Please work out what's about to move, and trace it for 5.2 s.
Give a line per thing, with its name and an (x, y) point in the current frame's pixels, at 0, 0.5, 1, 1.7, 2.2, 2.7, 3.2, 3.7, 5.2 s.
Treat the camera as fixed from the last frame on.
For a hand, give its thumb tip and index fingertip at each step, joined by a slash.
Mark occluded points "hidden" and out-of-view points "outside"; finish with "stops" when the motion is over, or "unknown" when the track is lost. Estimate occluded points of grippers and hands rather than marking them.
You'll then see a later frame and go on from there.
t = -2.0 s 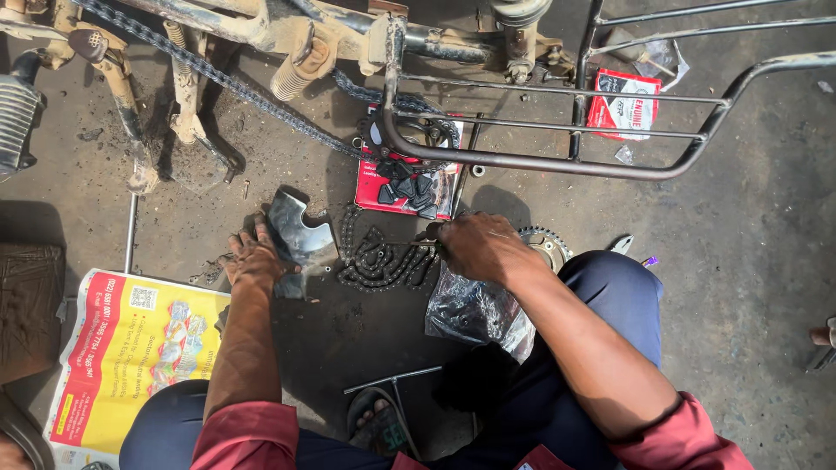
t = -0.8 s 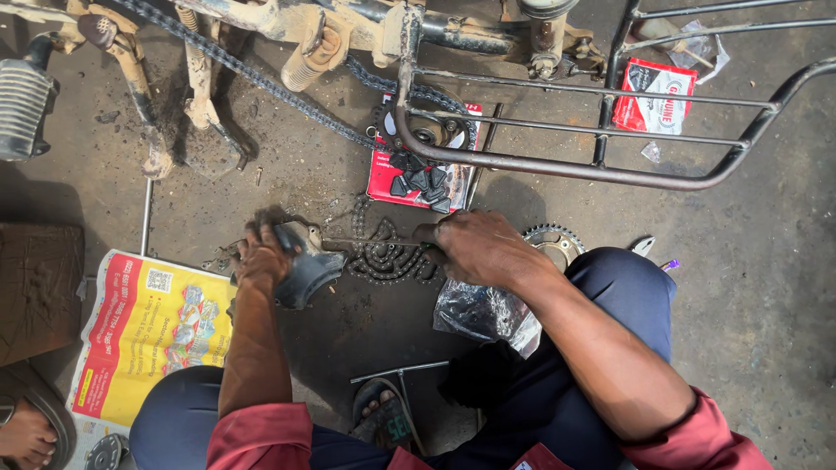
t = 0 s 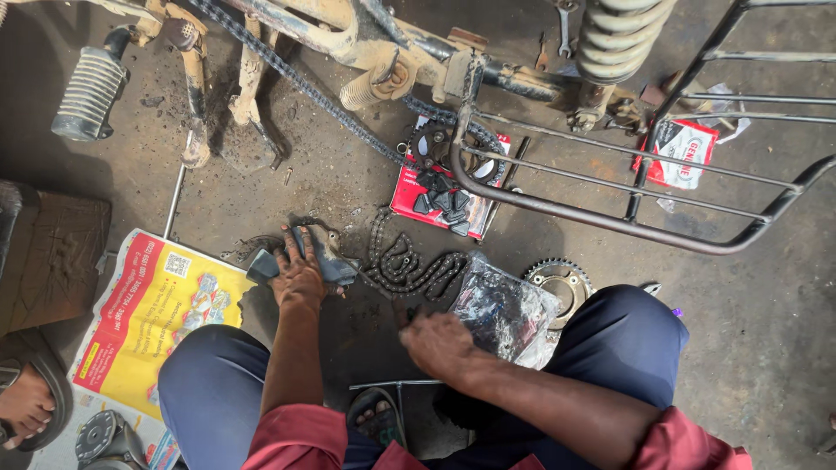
long dark-handled screwdriver: (384, 296) (377, 296) (375, 303) (376, 291) (370, 288) (377, 289) (410, 302) (395, 278) (374, 293)
right hand: (419, 344)/(416, 339) (407, 349)/(405, 346) (397, 360)/(397, 358) (399, 330)/(406, 332) (395, 320)/(401, 322) (400, 333)/(407, 329) (420, 314)/(423, 313) (414, 317)/(407, 304) (398, 340)/(394, 335)

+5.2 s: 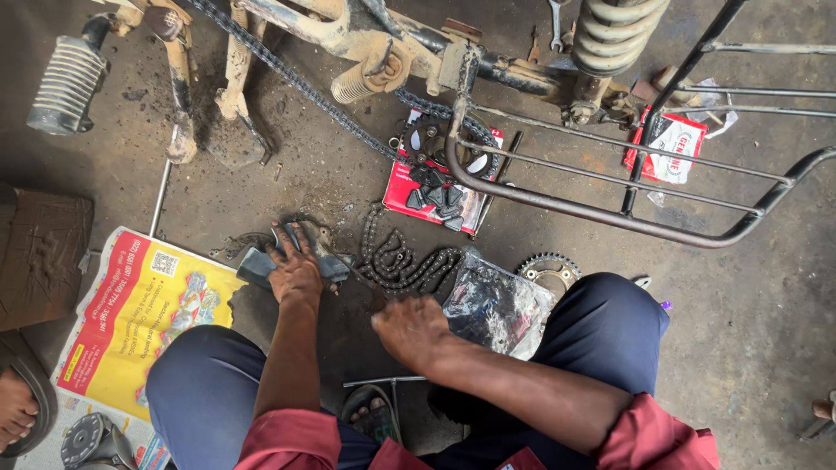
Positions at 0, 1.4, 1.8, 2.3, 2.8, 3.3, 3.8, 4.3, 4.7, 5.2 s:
long dark-handled screwdriver: (368, 290) (384, 277) (381, 275) (383, 269) (383, 256) (383, 253) (358, 271) (390, 240) (387, 255) (387, 251)
left hand: (344, 286)/(292, 214) (339, 289)/(292, 217) (337, 286)/(291, 215) (336, 282)/(292, 213) (329, 275)/(294, 209) (319, 274)/(295, 209) (334, 282)/(293, 211) (338, 283)/(293, 214) (338, 284)/(291, 214) (323, 275)/(293, 210)
right hand: (393, 336)/(389, 332) (411, 312)/(414, 313) (410, 310)/(413, 315) (412, 294)/(414, 295) (410, 298)/(393, 259) (407, 299)/(393, 264) (379, 310)/(381, 307) (407, 265)/(403, 254) (415, 287)/(411, 271) (404, 276)/(407, 265)

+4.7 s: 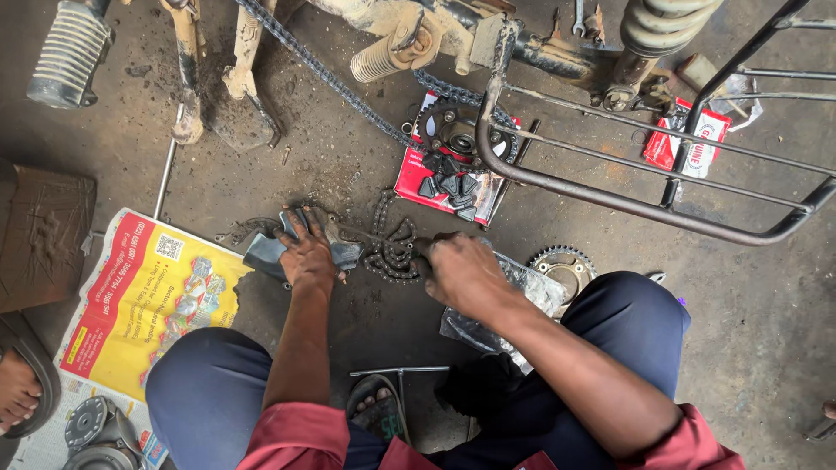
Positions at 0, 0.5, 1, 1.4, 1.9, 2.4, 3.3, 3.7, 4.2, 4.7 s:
long dark-handled screwdriver: (402, 244) (401, 241) (399, 240) (348, 285) (408, 234) (407, 239) (407, 232) (404, 236) (398, 245) (390, 268)
left hand: (348, 273)/(301, 200) (332, 263)/(302, 195) (348, 274)/(300, 201) (347, 272)/(298, 199) (354, 273)/(307, 202) (322, 258)/(310, 200) (344, 269)/(307, 196) (349, 276)/(309, 202) stops
right hand: (431, 278)/(426, 262) (419, 267)/(422, 255) (419, 281)/(421, 256) (362, 309)/(363, 285) (427, 250)/(431, 231) (427, 255)/(430, 249) (427, 254)/(422, 240) (424, 253)/(423, 245) (420, 265)/(428, 251) (397, 292)/(415, 307)

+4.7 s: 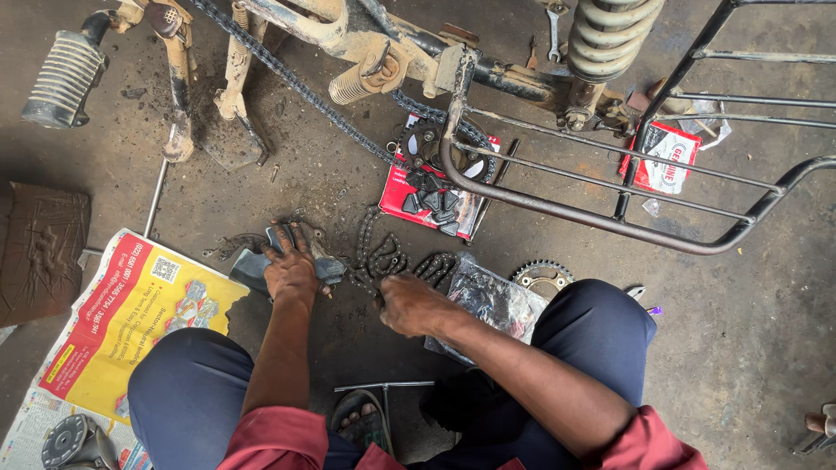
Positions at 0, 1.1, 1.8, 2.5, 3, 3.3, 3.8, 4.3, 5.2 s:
right hand: (374, 305)/(393, 320) (411, 303)/(416, 299) (401, 310)/(403, 309) (385, 333)/(382, 332) (388, 318)/(387, 320) (394, 317)/(400, 308) (394, 317)/(392, 317) (386, 306)/(386, 307) (388, 306)/(393, 311)

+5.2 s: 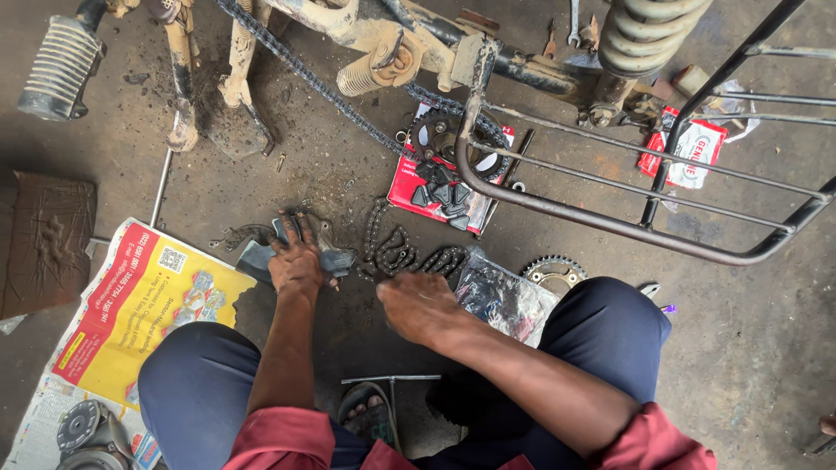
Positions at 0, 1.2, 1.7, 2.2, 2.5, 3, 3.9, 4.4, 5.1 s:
long dark-handled screwdriver: (370, 273) (390, 296) (395, 295) (415, 285) (406, 282) (385, 281) (419, 267) (413, 274) (406, 284)
left hand: (333, 277)/(298, 210) (341, 287)/(298, 208) (345, 291)/(302, 209) (338, 287)/(297, 209) (340, 285)/(299, 208) (339, 288)/(296, 209) (327, 279)/(298, 209) (328, 278)/(298, 207) (337, 288)/(298, 209)
right hand: (396, 305)/(401, 310) (416, 340)/(421, 331) (408, 332)/(408, 317) (429, 309)/(416, 284) (430, 316)/(429, 305) (412, 310)/(406, 310) (462, 277)/(455, 283) (450, 295)/(449, 283) (434, 304)/(439, 298)

